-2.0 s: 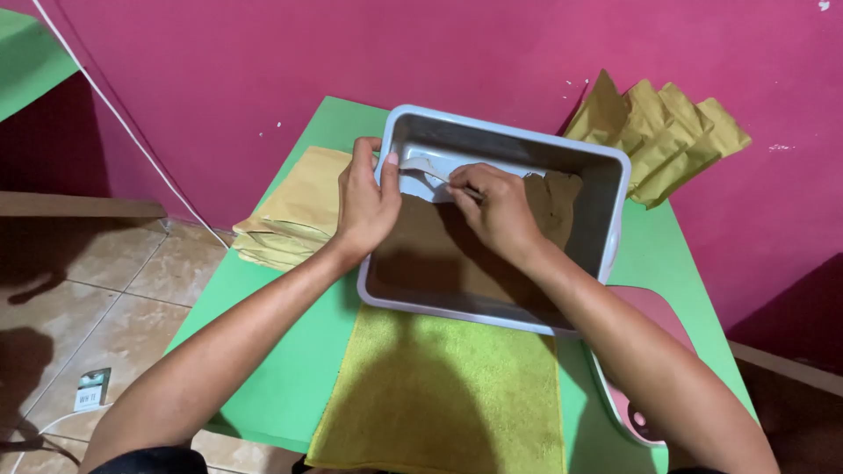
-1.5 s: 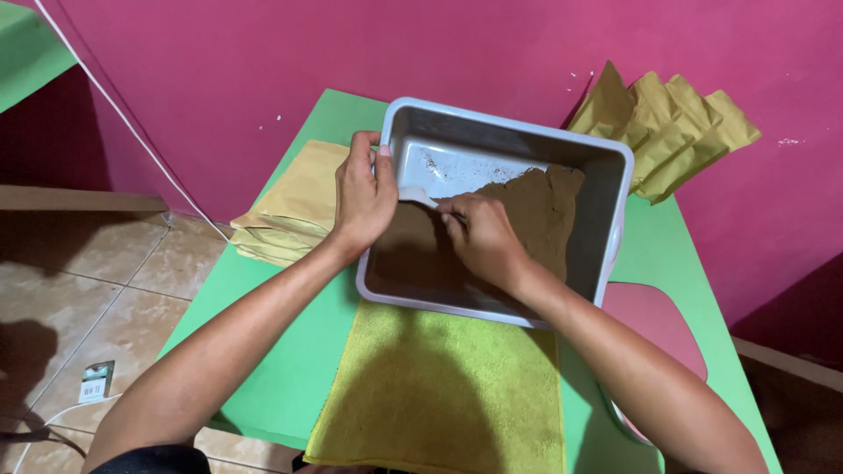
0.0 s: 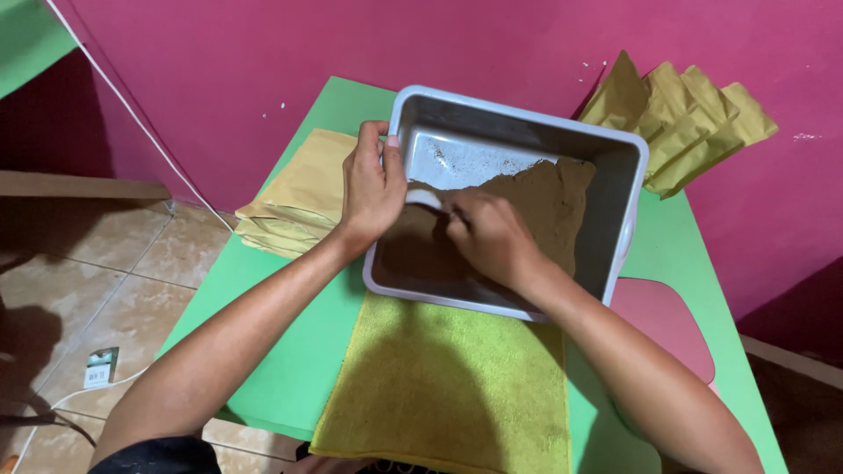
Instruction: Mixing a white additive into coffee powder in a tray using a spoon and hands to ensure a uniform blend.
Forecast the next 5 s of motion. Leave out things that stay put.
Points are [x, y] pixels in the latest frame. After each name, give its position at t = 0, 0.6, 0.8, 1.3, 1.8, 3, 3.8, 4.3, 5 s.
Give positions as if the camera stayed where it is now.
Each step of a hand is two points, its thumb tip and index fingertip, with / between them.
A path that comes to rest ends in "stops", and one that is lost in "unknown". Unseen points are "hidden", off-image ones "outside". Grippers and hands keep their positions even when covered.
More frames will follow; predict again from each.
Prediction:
white plastic spoon: [432, 201] [443, 199] [451, 194] [433, 178] [423, 202] [443, 204] [440, 193] [453, 240] [439, 230]
right hand: [449, 220]/[450, 218] [464, 205]/[468, 211] [471, 196]/[475, 208] [456, 186]/[455, 191] [444, 207]/[444, 211] [468, 218]/[477, 219] [464, 206]/[469, 203] [481, 247]/[488, 252] [462, 241]/[460, 240]

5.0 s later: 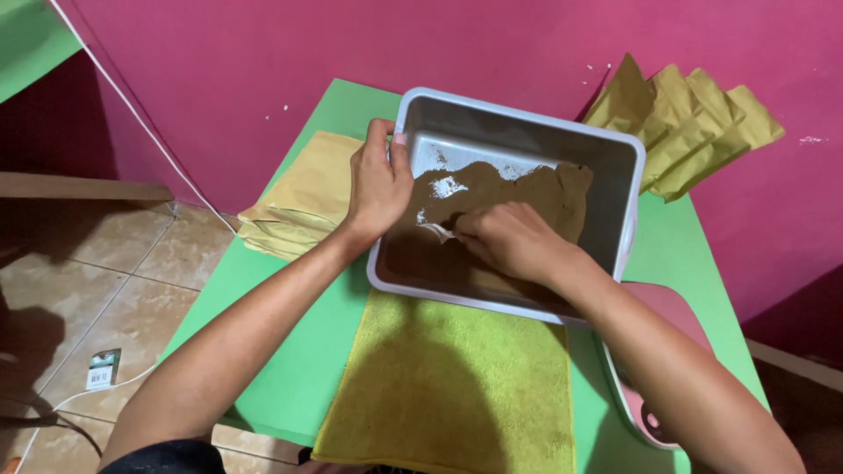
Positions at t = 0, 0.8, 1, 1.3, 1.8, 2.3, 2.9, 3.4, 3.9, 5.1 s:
white plastic spoon: [444, 233] [581, 181] [568, 189] [552, 164] [574, 183] [560, 190] [576, 186] [583, 241] [548, 264] hidden
right hand: [468, 245]/[465, 243] [627, 176]/[622, 194] [617, 187]/[607, 194] [594, 174]/[592, 180] [609, 198]/[603, 209] [592, 208]/[595, 219] [601, 205]/[603, 217] [593, 231]/[556, 227] [555, 258]/[569, 265] [559, 267]/[565, 282]

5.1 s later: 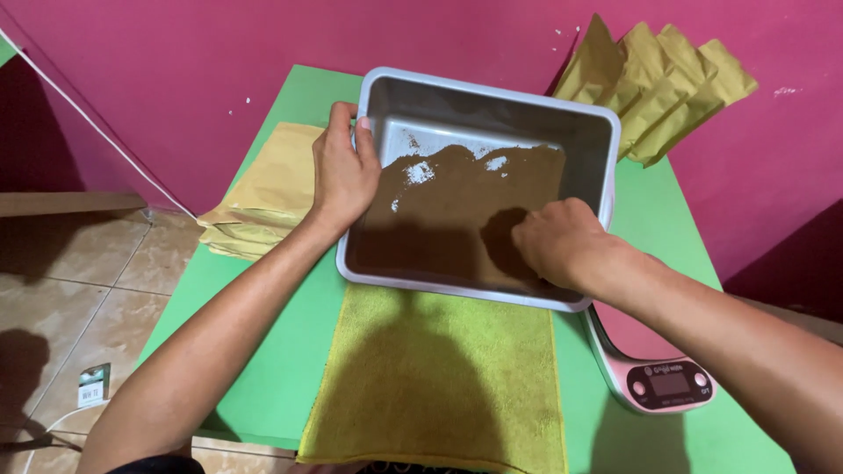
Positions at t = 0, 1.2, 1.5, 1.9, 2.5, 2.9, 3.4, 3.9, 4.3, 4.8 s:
grey rectangular plastic tray: [477, 190] [478, 190] [477, 189] [479, 189] [477, 189] [478, 188] [475, 187] [483, 209] [474, 254] [476, 247]
white plastic spoon: hidden [470, 226] [496, 257] [460, 193] [401, 225] [416, 183] [512, 146] [521, 184] [508, 238] [420, 256]
left hand: [359, 122]/[363, 116] [362, 121]/[365, 116] [362, 124]/[366, 119] [365, 121]/[371, 119] [363, 121]/[367, 117] [364, 120]/[370, 118] [364, 118]/[370, 115] [369, 130]/[369, 132] [367, 178]/[358, 181] [477, 139]/[460, 130]
right hand: [540, 244]/[547, 258] [489, 215]/[499, 223] [516, 244]/[528, 250] [480, 190]/[484, 198] [435, 220]/[433, 227] [450, 183]/[457, 192] [546, 156]/[543, 149] [558, 182]/[554, 182] [533, 234]/[530, 229] [447, 252]/[450, 257]

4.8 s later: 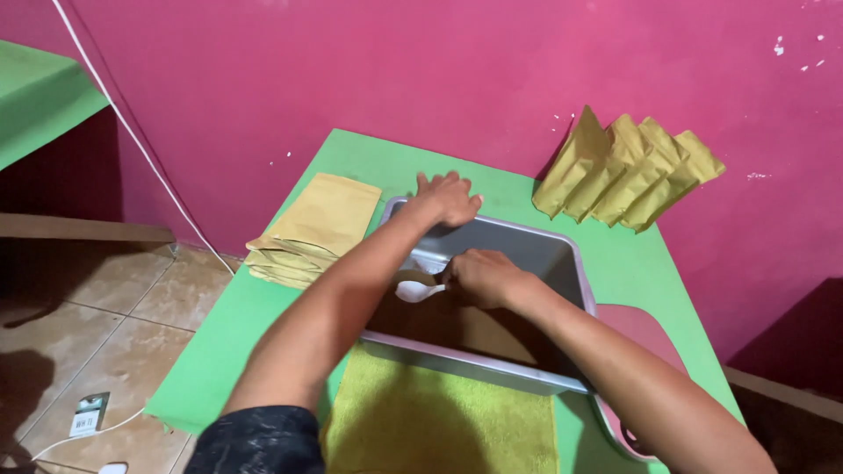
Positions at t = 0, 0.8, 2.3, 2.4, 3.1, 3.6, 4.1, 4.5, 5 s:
white plastic spoon: [424, 291] [418, 277] [436, 265] [445, 260] [463, 264] [438, 263] [453, 269] [455, 279] [451, 277]
left hand: [479, 195]/[465, 188] [475, 195]/[464, 206] [472, 186]/[470, 202] [473, 187]/[470, 203] stops
right hand: [448, 289]/[450, 295] [441, 261]/[441, 273] [447, 257]/[456, 257] [463, 248]/[468, 254] [487, 243]/[489, 255] [450, 264]/[460, 266] [461, 264]/[468, 268] [466, 273]/[468, 276] [471, 252]/[473, 262]

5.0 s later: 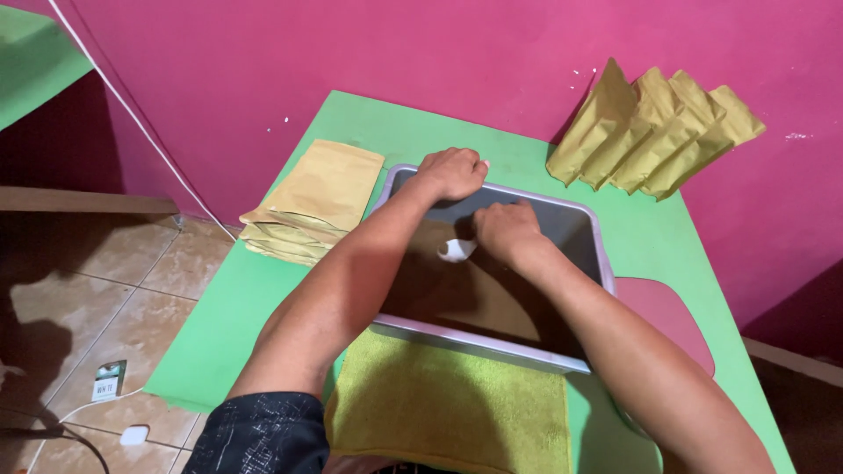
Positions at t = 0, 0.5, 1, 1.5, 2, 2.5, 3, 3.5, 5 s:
white plastic spoon: [461, 249] [450, 246] [456, 249] [459, 250] [475, 246] [457, 236] [425, 239] [448, 238] [455, 223]
right hand: [483, 223]/[485, 233] [462, 242]/[469, 246] [476, 227]/[477, 238] [485, 229]/[488, 236] [496, 224]/[499, 232] [484, 221]/[482, 235] [449, 233]/[451, 248] [469, 221]/[471, 236] [486, 214]/[484, 225]

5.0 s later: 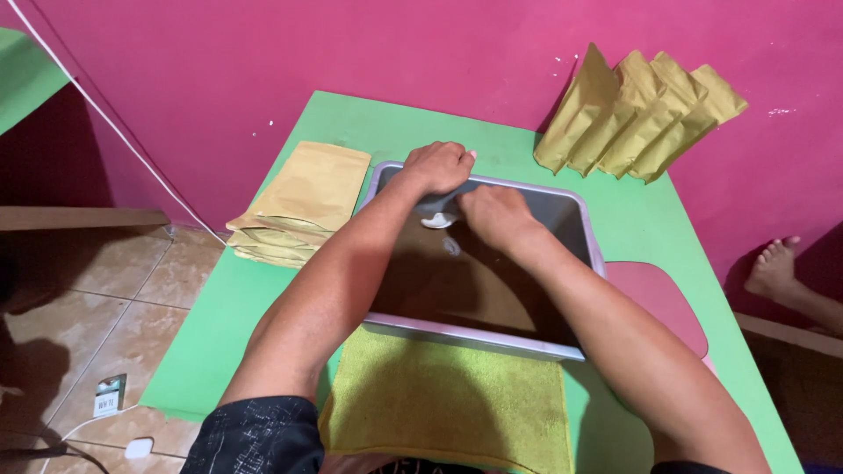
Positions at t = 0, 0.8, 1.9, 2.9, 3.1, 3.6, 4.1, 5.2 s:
white plastic spoon: [444, 219] [483, 239] hidden [478, 241] [485, 234] [507, 241] stops
right hand: [474, 208]/[473, 219] [497, 239]/[493, 225] [475, 214]/[481, 222] [482, 227]/[490, 235] [500, 220]/[505, 228] [525, 220]/[524, 231] [528, 222]/[525, 232] [520, 250]/[527, 247]

